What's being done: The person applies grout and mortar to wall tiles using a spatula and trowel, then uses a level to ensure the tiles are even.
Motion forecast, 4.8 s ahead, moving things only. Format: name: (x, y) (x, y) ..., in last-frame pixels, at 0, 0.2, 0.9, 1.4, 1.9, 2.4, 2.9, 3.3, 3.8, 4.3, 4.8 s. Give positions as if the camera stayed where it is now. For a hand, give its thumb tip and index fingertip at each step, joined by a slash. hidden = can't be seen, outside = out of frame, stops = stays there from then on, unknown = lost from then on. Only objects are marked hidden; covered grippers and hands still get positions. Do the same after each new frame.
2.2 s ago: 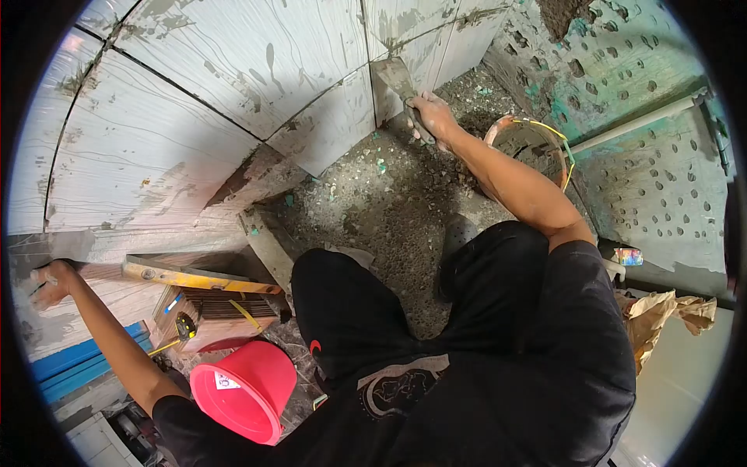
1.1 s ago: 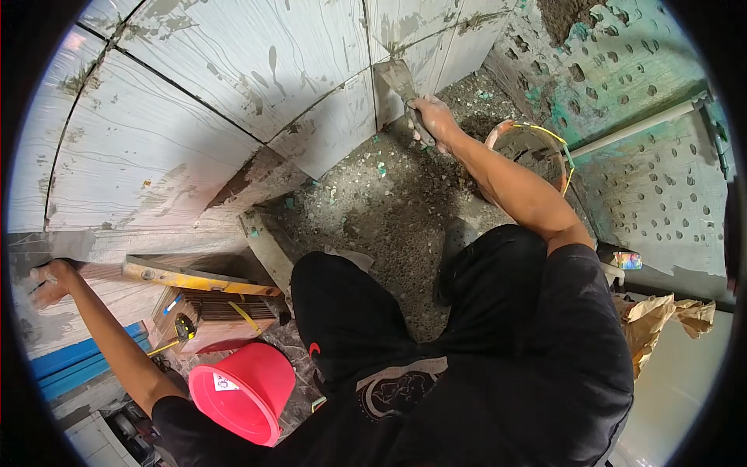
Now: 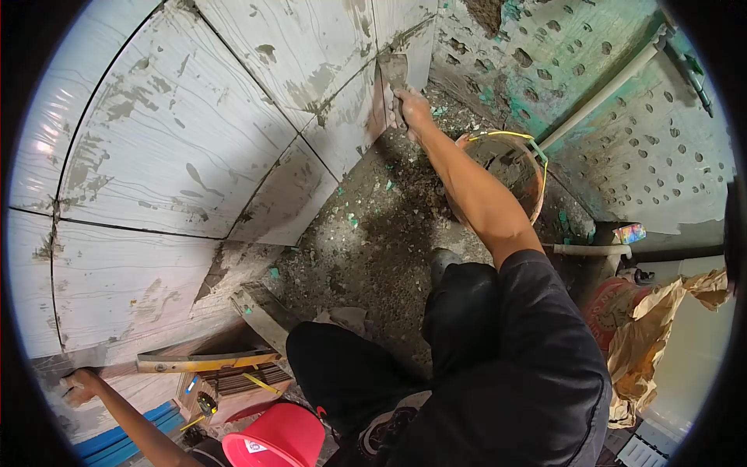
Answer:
mortar-covered metal spatula: (397, 89) (400, 86) (374, 92) (421, 75) (405, 69) (396, 56) (395, 52) (394, 64) (407, 66) (412, 49) (411, 48)
right hand: (396, 91)/(394, 92) (400, 92)/(399, 94) (371, 96)/(375, 97) (412, 76)/(415, 76) (386, 75)/(406, 70) (379, 52)/(387, 55) (375, 61)/(398, 57) (375, 63)/(379, 65) (393, 65)/(393, 69) (393, 44)/(395, 47) (395, 44)/(397, 46)

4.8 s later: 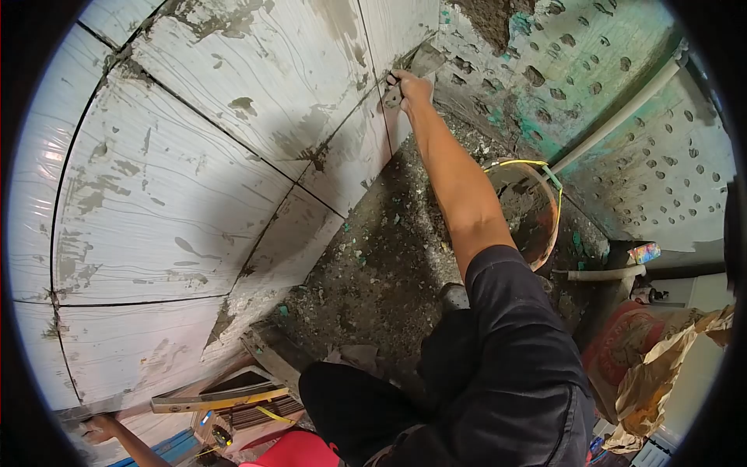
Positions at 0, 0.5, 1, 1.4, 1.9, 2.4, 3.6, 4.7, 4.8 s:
mortar-covered metal spatula: (413, 74) (410, 78) (400, 175) (374, 200) (342, 233) (303, 248) (251, 298) (261, 259) (267, 251)
right hand: (394, 70)/(397, 72) (389, 73)/(400, 73) (396, 179)/(394, 186) (371, 204)/(370, 210) (339, 231)/(338, 234) (299, 250)/(300, 245) (247, 309)/(258, 288) (250, 269)/(255, 253) (258, 273)/(264, 255)

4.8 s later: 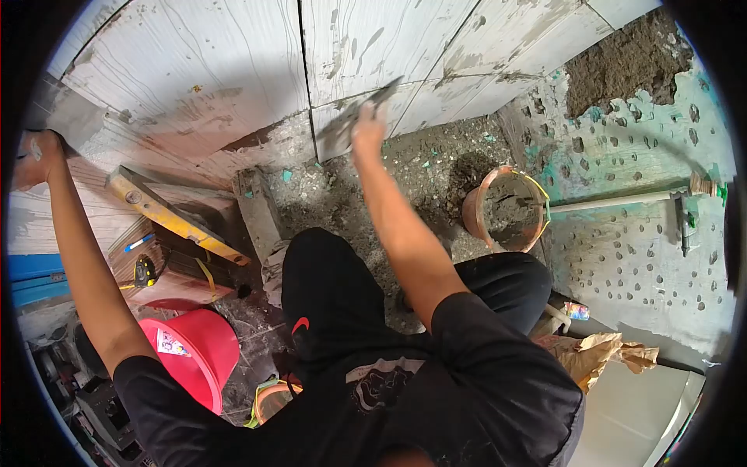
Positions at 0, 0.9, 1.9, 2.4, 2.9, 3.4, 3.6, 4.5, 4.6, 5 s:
mortar-covered metal spatula: (375, 103) (325, 148) outside outside outside (541, 2) outside outside outside (544, 14)
right hand: (357, 111)/(360, 106) (318, 156)/(326, 155) outside outside outside outside outside outside outside (553, 2)/(538, 3)

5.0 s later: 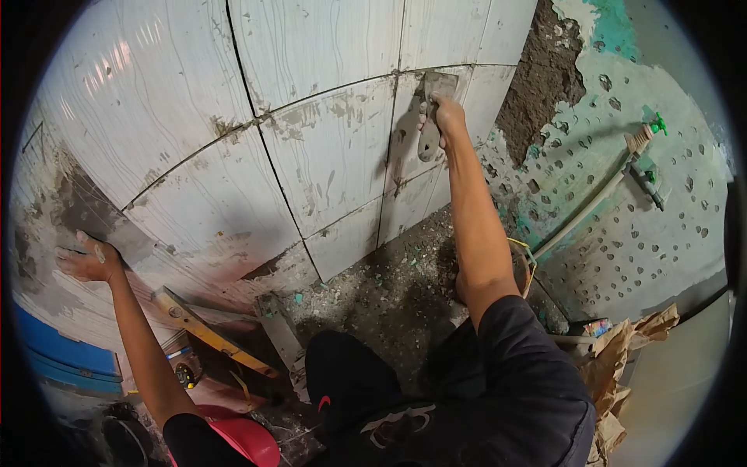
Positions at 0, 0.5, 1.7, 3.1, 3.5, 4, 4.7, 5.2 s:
mortar-covered metal spatula: (434, 109) (453, 109) (407, 111) (254, 168) (400, 253) (549, 291) (547, 277) (543, 290)
left hand: (80, 228)/(58, 248) (80, 229)/(56, 247) (237, 310)/(222, 301) outside (242, 134)/(243, 139) (246, 139)/(251, 144) (125, 208)/(139, 206) (138, 204)/(155, 208)
right hand: (436, 94)/(427, 102) (447, 96)/(441, 101) (402, 100)/(392, 109) (247, 154)/(238, 171) (384, 252)/(390, 263) (535, 283)/(540, 303) (532, 273)/(539, 288) (530, 284)/(535, 304)

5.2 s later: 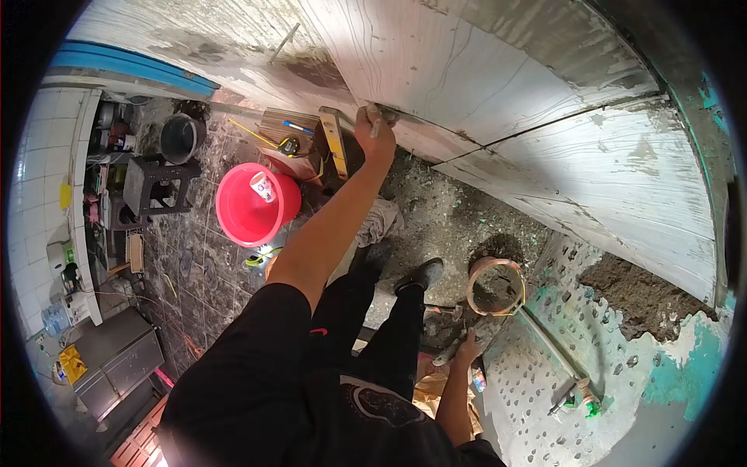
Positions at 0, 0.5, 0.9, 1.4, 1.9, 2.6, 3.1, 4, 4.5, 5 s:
mortar-covered metal spatula: (470, 336) (468, 336) (472, 341) (598, 284) (618, 256) (581, 266) (600, 281) (603, 292) (597, 278) (604, 257)
left hand: (371, 105)/(381, 114) (494, 163)/(488, 163) (486, 161)/(488, 157) (442, 216)/(436, 217) (542, 246)/(538, 240) (612, 257)/(619, 255) (618, 244)/(637, 254) (618, 245)/(639, 256) (618, 246)/(638, 254) (633, 244)/(643, 253)
right hand: (471, 329)/(463, 334) (474, 330)/(465, 336) (471, 335)/(467, 335) (603, 271)/(603, 273) (623, 247)/(621, 247) (584, 260)/(583, 256) (608, 276)/(607, 273) (612, 288)/(610, 280) (606, 272)/(604, 268) (596, 262)/(599, 256)

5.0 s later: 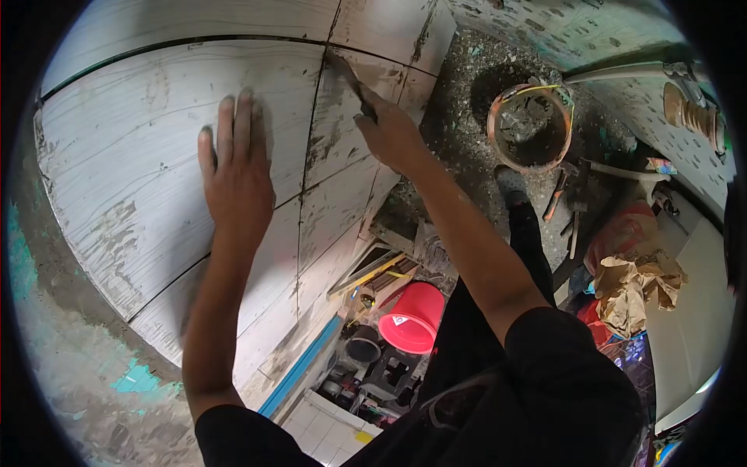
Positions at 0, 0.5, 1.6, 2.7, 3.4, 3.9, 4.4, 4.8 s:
mortar-covered metal spatula: (358, 91) (361, 139) (517, 139) (419, 165) (411, 148) (426, 144) (413, 166) (413, 170)
left hand: (256, 158)/(255, 108) (256, 173)/(250, 128) (416, 313)/(409, 300) (431, 285)/(428, 287) stops
right hand: (362, 124)/(367, 93) (355, 171)/(359, 164) (523, 142)/(526, 145) (416, 173)/(421, 168) (404, 162)/(412, 153) (427, 142)/(426, 147) (416, 178)/(415, 167) (411, 177)/(413, 173)

